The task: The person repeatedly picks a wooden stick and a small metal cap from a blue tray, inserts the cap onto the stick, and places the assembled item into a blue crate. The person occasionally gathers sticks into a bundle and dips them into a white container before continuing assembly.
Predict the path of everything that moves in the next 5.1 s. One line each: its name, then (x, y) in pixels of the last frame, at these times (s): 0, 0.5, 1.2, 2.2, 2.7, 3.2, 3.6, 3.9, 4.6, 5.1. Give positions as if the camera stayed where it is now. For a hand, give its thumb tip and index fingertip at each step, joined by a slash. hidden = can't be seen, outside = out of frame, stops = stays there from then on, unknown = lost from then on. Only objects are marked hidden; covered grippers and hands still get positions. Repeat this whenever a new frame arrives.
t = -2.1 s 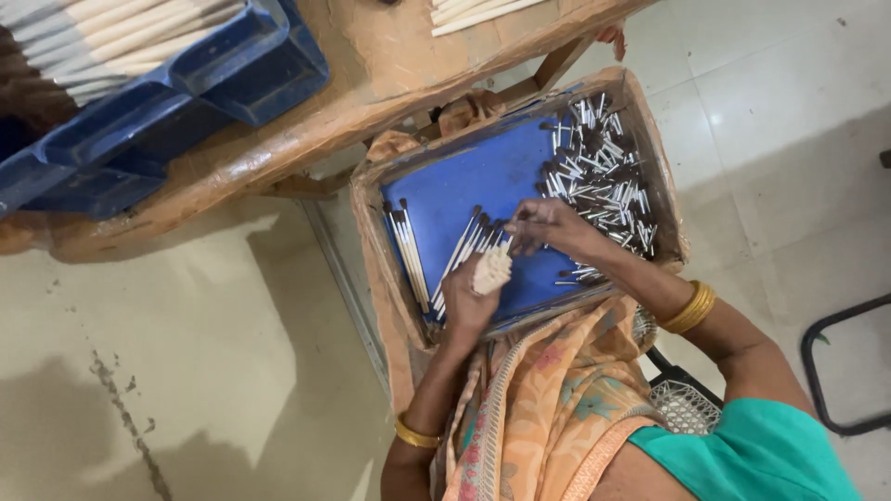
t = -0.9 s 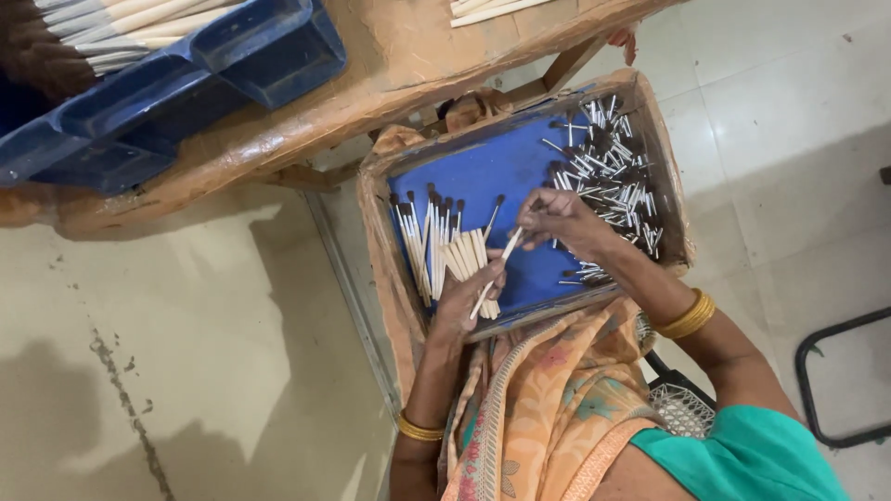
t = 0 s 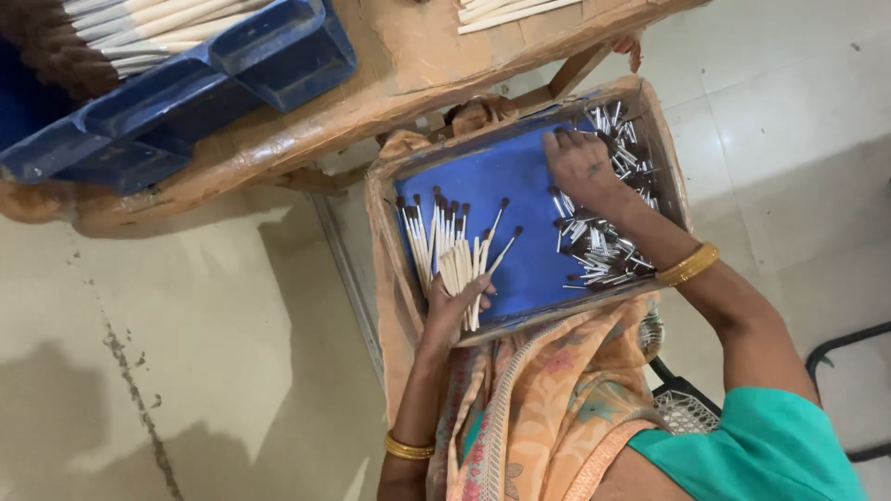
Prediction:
bundle of wooden sticks: (461, 274) (465, 271) (468, 274) (484, 273) (446, 273) (451, 273) (438, 282) (435, 280) (462, 267) (472, 268)
wooden brush stick: hidden hidden hidden (512, 241) (493, 275) (493, 275) (493, 275) (493, 275) (493, 275) hidden
left hand: (482, 275)/(481, 270) (489, 268)/(495, 258) (484, 276)/(479, 266) (492, 267)/(488, 261) (471, 272)/(472, 269) (469, 277)/(469, 265) (463, 274)/(468, 264) (464, 275)/(468, 265) (488, 269)/(486, 252) (500, 265)/(503, 255)
right hand: (551, 158)/(555, 148) (526, 220)/(520, 227) (557, 147)/(564, 128) (529, 205)/(529, 198) (513, 231)/(483, 230) (497, 236)/(470, 236) (521, 224)/(484, 219) (526, 227)/(492, 217) (545, 175)/(548, 162) (541, 208)/(537, 211)

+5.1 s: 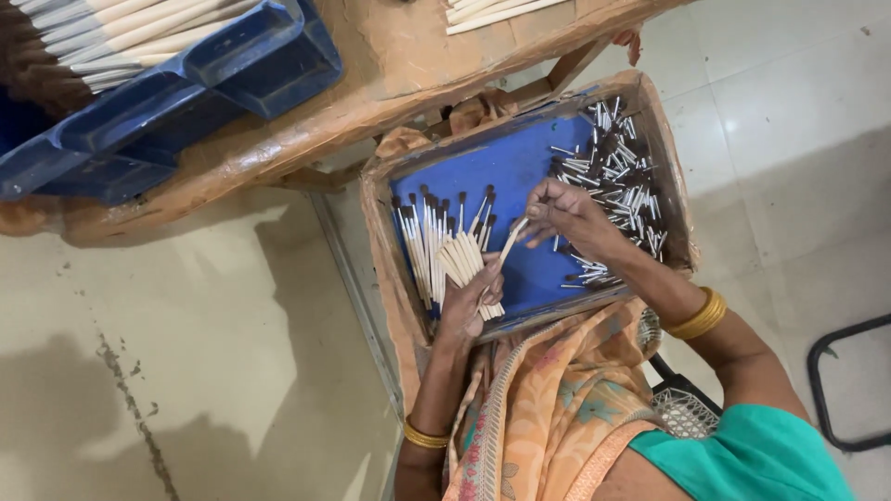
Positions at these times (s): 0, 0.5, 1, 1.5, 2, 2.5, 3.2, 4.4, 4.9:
bundle of wooden sticks: (468, 269) (507, 279) (462, 262) (475, 258) (505, 246) (460, 256) (476, 268) (464, 274) (463, 286)
left hand: (495, 265)/(498, 255) (500, 281)/(501, 264) (480, 262)/(483, 255) (504, 254)/(506, 253) (521, 247)/(516, 242) (476, 255)/(467, 245) (511, 262)/(511, 250) (488, 267)/(492, 254) (479, 284)/(475, 273)
right hand: (535, 206)/(531, 209) (543, 186)/(546, 172) (551, 156)/(554, 145) (541, 185)/(538, 192) (537, 200)/(535, 199) (563, 152)/(552, 143) (532, 214)/(529, 216) (517, 214)/(514, 217) (561, 191)/(549, 176)

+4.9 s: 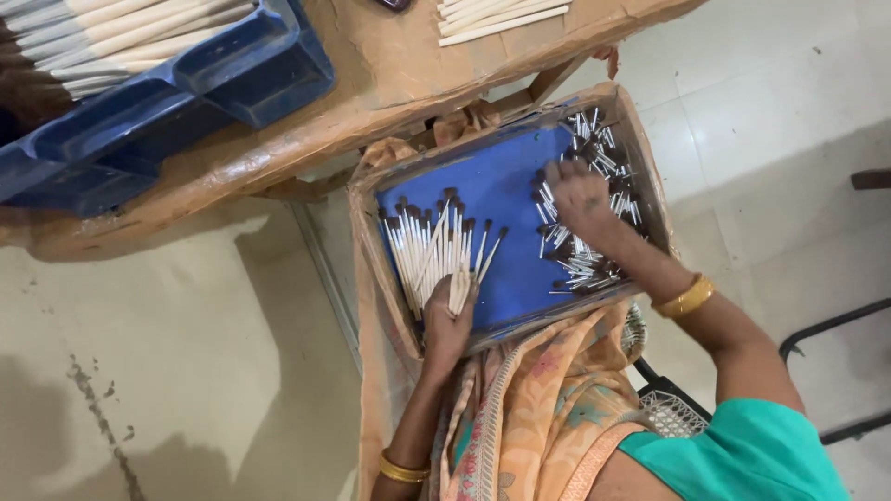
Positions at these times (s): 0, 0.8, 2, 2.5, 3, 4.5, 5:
bundle of wooden sticks: (458, 291) (475, 285) (457, 276) (461, 271) (486, 271) (459, 286) (448, 276)
left hand: (474, 290)/(470, 278) (498, 276)/(503, 266) (459, 292)/(458, 264) (487, 265)/(492, 253) (499, 270)/(500, 260) (472, 287)/(471, 267) (467, 276)/(466, 267)
right hand: (555, 198)/(543, 183) (530, 228)/(528, 231) (560, 167)/(554, 161) (531, 206)/(530, 204) (515, 229)/(514, 232) (511, 196)/(517, 184) (528, 178)/(522, 159)

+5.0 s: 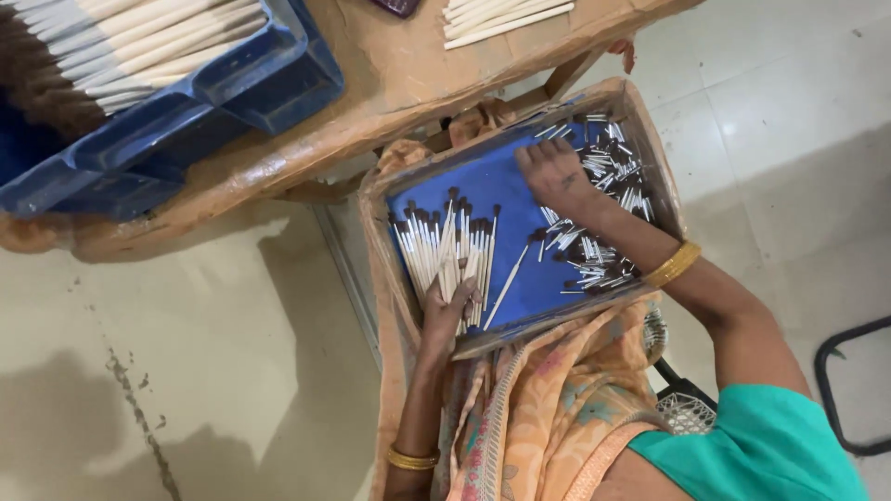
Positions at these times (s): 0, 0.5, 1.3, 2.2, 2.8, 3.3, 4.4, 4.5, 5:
bundle of wooden sticks: (454, 278) (467, 274) (440, 268) (496, 280) (458, 278) (477, 268) (463, 276) (466, 274) (487, 276)
left hand: (472, 278)/(472, 268) (490, 271)/(496, 262) (453, 265)/(443, 251) (497, 275)/(500, 257) (475, 273)/(478, 254) (502, 264)/(507, 256) (484, 272)/(487, 271) (487, 271)/(492, 263) (502, 278)/(503, 268)
right hand: (531, 177)/(524, 158) (515, 229)/(511, 229) (557, 149)/(543, 128) (515, 231)/(517, 233) (545, 149)/(546, 139) (528, 219)/(525, 223) (522, 195)/(521, 196) (521, 207)/(519, 209) (515, 242)/(511, 245)

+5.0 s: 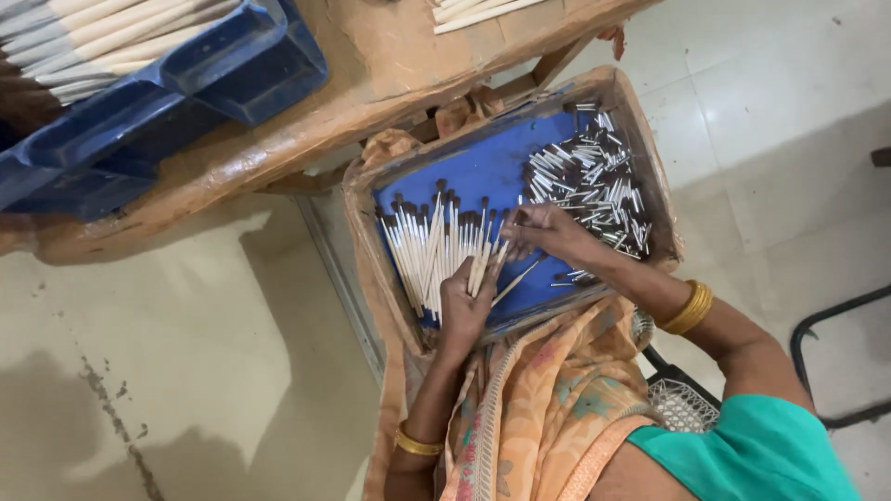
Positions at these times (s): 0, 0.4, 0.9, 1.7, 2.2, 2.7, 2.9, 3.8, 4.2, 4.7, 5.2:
bundle of wooden sticks: (480, 270) (488, 277) (457, 273) (464, 277) (471, 264) (478, 258) (478, 257) (499, 247) (460, 260) (483, 265) (460, 329)
left hand: (495, 272)/(496, 261) (480, 290)/(484, 264) (480, 265)/(482, 250) (473, 281)/(476, 260) (490, 264)/(490, 252) (499, 257)/(507, 249) (505, 258)/(509, 252) (490, 263)/(487, 246) (483, 253)/(485, 236) (502, 264)/(505, 256) (466, 302)/(470, 293)
right hand: (509, 236)/(505, 238) (544, 175)/(538, 161) (519, 197)/(514, 201) (528, 185)/(524, 185) (536, 172)/(541, 163) (535, 204)/(530, 209) (527, 216)/(524, 221) (540, 177)/(530, 164) (527, 180)/(529, 177) (522, 219)/(523, 222) (504, 225)/(512, 220)

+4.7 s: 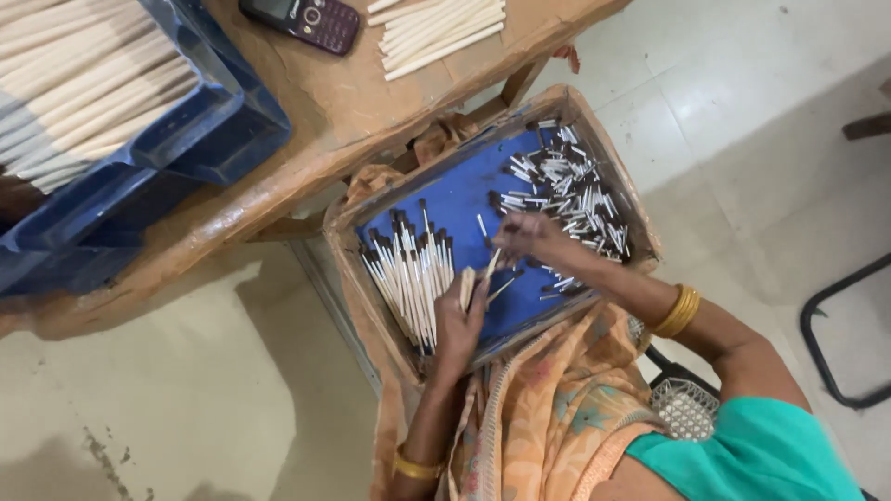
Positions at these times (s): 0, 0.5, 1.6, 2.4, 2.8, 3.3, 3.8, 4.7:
bundle of wooden sticks: (466, 288) (455, 353) (470, 279) (459, 288) (474, 276) (479, 283) (466, 310) (486, 283)
left hand: (485, 285)/(488, 276) (458, 326)/(461, 316) (488, 285)/(493, 279) (477, 288)/(480, 272) (493, 274)/(504, 261) (503, 284)/(509, 273) (476, 306)/(478, 299) (502, 284)/(509, 272)
right hand: (497, 239)/(499, 242) (486, 245)/(492, 240) (497, 244)/(497, 248) (524, 237)/(514, 223) (530, 224)/(533, 217) (524, 242)/(521, 243) (514, 225)/(522, 221) (532, 218)/(527, 222)

